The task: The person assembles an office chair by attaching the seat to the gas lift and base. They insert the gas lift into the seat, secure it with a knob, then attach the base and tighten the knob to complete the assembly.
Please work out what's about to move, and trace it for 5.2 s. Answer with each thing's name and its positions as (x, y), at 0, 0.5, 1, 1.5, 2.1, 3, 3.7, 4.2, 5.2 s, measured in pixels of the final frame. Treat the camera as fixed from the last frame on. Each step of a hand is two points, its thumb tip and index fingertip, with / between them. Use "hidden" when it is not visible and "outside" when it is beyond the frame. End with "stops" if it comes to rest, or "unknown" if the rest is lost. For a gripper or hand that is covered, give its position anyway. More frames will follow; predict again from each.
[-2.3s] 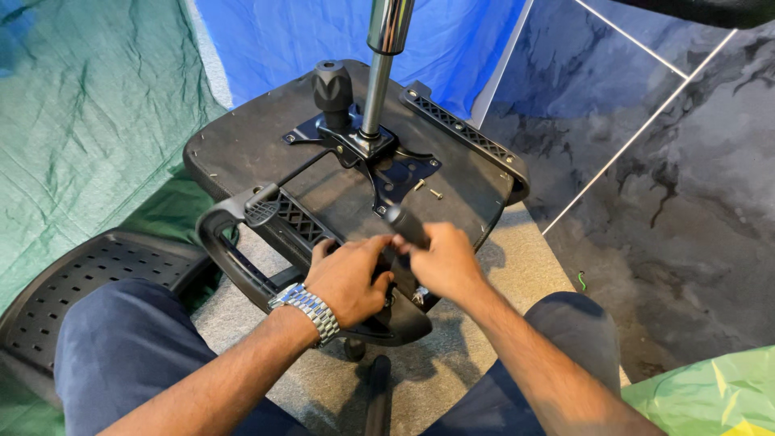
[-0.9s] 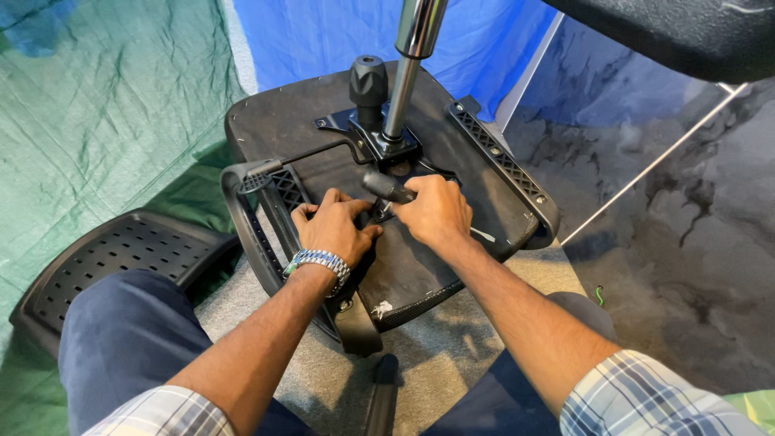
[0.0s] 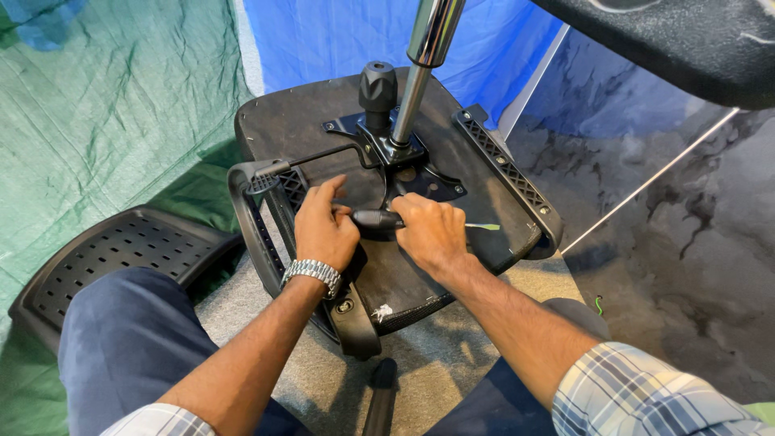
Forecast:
black-handled screwdriver: (400, 220) (397, 222) (395, 222) (394, 216) (404, 191) (429, 132) (419, 133) (419, 141) (416, 142)
small silver screw: (453, 191) (453, 191) (453, 191) (453, 191) (453, 191) (386, 218) (392, 222) stops
left hand: (337, 215)/(343, 179) (334, 218)/(332, 173) (331, 217)/(328, 171) (331, 217)/(328, 173) (355, 214)/(354, 198) (390, 225)/(377, 194) (417, 151)/(419, 113) (421, 167)/(415, 149) (417, 164)/(409, 143)
right hand: (402, 217)/(397, 213) (387, 218)/(390, 214) (386, 218)/(386, 209) (383, 220)/(391, 211) (387, 205)/(402, 188) (423, 142)/(470, 76) (423, 120)/(443, 53) (420, 136)/(438, 92) (417, 135)/(427, 77)

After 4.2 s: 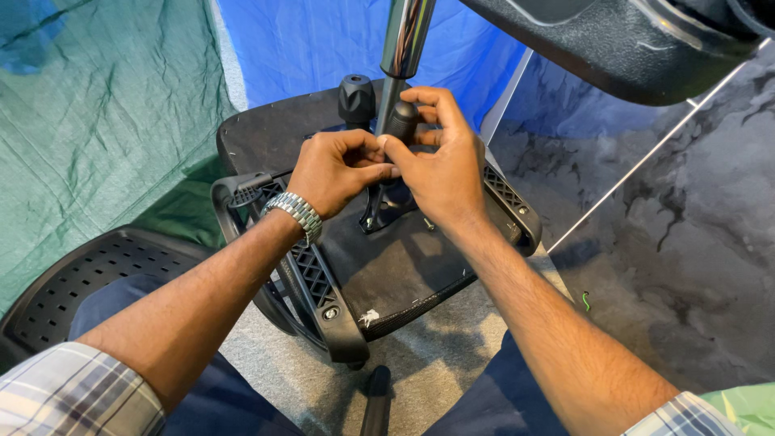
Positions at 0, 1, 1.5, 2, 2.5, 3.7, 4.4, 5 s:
black-handled screwdriver: (391, 145) (389, 146) (390, 151) (389, 149) (384, 149) (381, 161) (378, 162) (376, 155)
left hand: (395, 170)/(390, 153) (392, 167)/(384, 148) (391, 180)/(385, 169) (389, 176)/(386, 166) (384, 175)/(384, 168) (386, 153)/(371, 128) (388, 157)/(360, 126) (390, 157)/(364, 109)
right hand: (391, 140)/(404, 98) (388, 139)/(393, 86) (388, 148)/(393, 92) (385, 146)/(397, 88) (378, 148)/(395, 84) (368, 140)/(389, 117) (367, 133)/(390, 125) (378, 123)/(380, 106)

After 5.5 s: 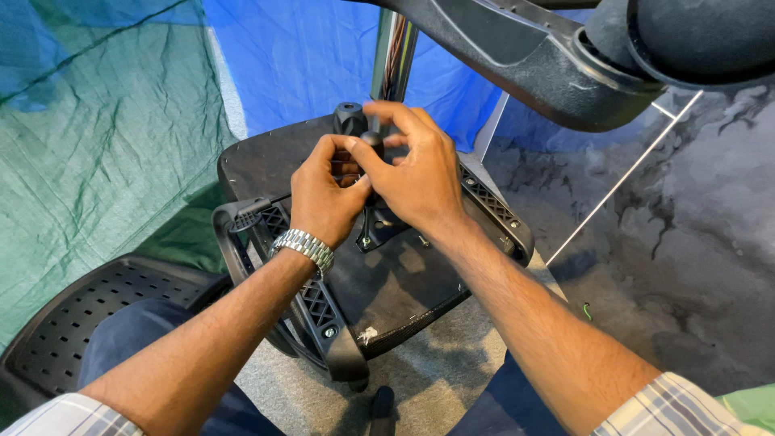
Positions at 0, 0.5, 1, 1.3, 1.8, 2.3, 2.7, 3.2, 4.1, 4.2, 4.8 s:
black-handled screwdriver: (369, 176) (369, 170) (366, 171) (367, 174) (361, 165) (365, 166) (368, 166) (382, 170) (386, 174) (386, 173) (381, 178)
black wheeled chair base: (521, 42) (521, 42) (521, 42) (521, 42) (516, 28) (535, 25) (549, 26) stops
left hand: (373, 168)/(358, 150) (377, 165)/(357, 132) (372, 163)/(354, 145) (374, 168)/(360, 141) (375, 163)/(357, 135) (377, 165)/(358, 133) (379, 168)/(360, 129) (386, 167)/(360, 124) (398, 169)/(372, 136) (395, 161)/(373, 142) (396, 167)/(372, 146)
right hand: (358, 143)/(371, 110) (366, 144)/(370, 126) (369, 152)/(368, 110) (365, 155)/(369, 126) (484, 73)/(439, 54) (507, 67)/(461, 39) (464, 68)/(463, 45) (372, 150)/(376, 123) (380, 152)/(388, 128) (383, 152)/(387, 127) (374, 151)/(385, 134)

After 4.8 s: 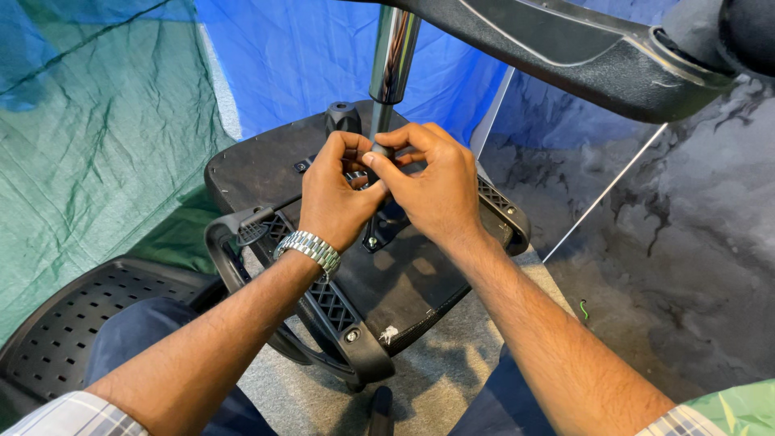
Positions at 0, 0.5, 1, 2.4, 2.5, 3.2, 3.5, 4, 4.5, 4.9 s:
left hand: (392, 171)/(368, 150) (385, 172)/(345, 113) (379, 172)/(366, 152) (383, 174)/(372, 155) (385, 176)/(372, 153) (382, 177)/(369, 149) (385, 171)/(367, 134) (383, 177)/(368, 152) (386, 175)/(369, 158) (385, 173)/(374, 142)
right hand: (370, 155)/(381, 138) (379, 157)/(367, 131) (376, 162)/(372, 133) (378, 159)/(383, 129) (381, 157)/(376, 130) (384, 159)/(380, 130) (378, 156)/(383, 134) (380, 152)/(381, 126) (369, 158)/(390, 145) (376, 156)/(377, 132)

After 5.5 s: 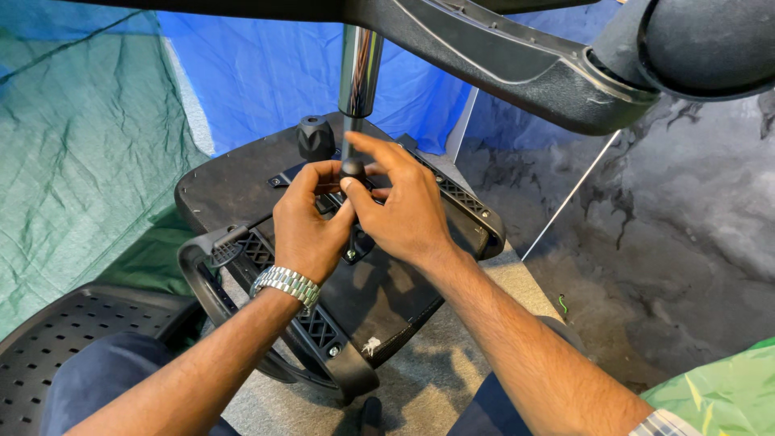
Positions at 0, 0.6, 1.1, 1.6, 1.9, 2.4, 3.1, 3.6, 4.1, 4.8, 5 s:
left hand: (355, 190)/(342, 170) (353, 196)/(339, 172) (351, 192)/(336, 165) (350, 196)/(329, 156) (354, 195)/(343, 170) (364, 192)/(347, 165) (361, 189)/(339, 167) (364, 187)/(338, 157) (359, 188)/(343, 167) (357, 183)/(346, 161) (360, 181)/(345, 158)
right hand: (348, 181)/(350, 141) (333, 185)/(355, 151) (345, 182)/(354, 159) (341, 182)/(347, 157) (343, 185)/(357, 154) (342, 175)/(361, 162) (347, 176)/(361, 163) (351, 177)/(353, 152) (353, 178)/(353, 142) (353, 177)/(355, 138) (356, 179)/(352, 145)

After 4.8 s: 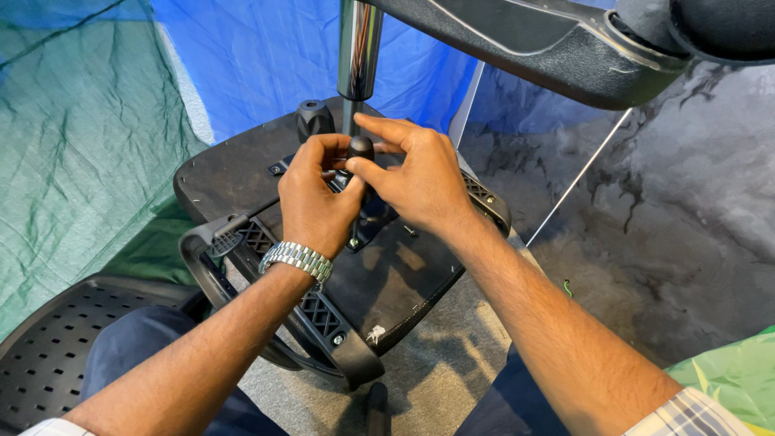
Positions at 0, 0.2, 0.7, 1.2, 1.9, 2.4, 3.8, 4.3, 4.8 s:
left hand: (359, 167)/(348, 144) (362, 165)/(347, 141) (358, 168)/(343, 148) (357, 169)/(340, 149) (357, 172)/(340, 153) (364, 174)/(337, 142) (360, 175)/(343, 145) (363, 180)/(343, 164) (366, 180)/(341, 147)
right hand: (355, 160)/(356, 119) (358, 162)/(353, 127) (349, 162)/(352, 120) (348, 161)/(355, 136) (345, 164)/(363, 143) (351, 159)/(354, 137) (354, 162)/(346, 131) (344, 165)/(364, 142) (349, 158)/(354, 139)

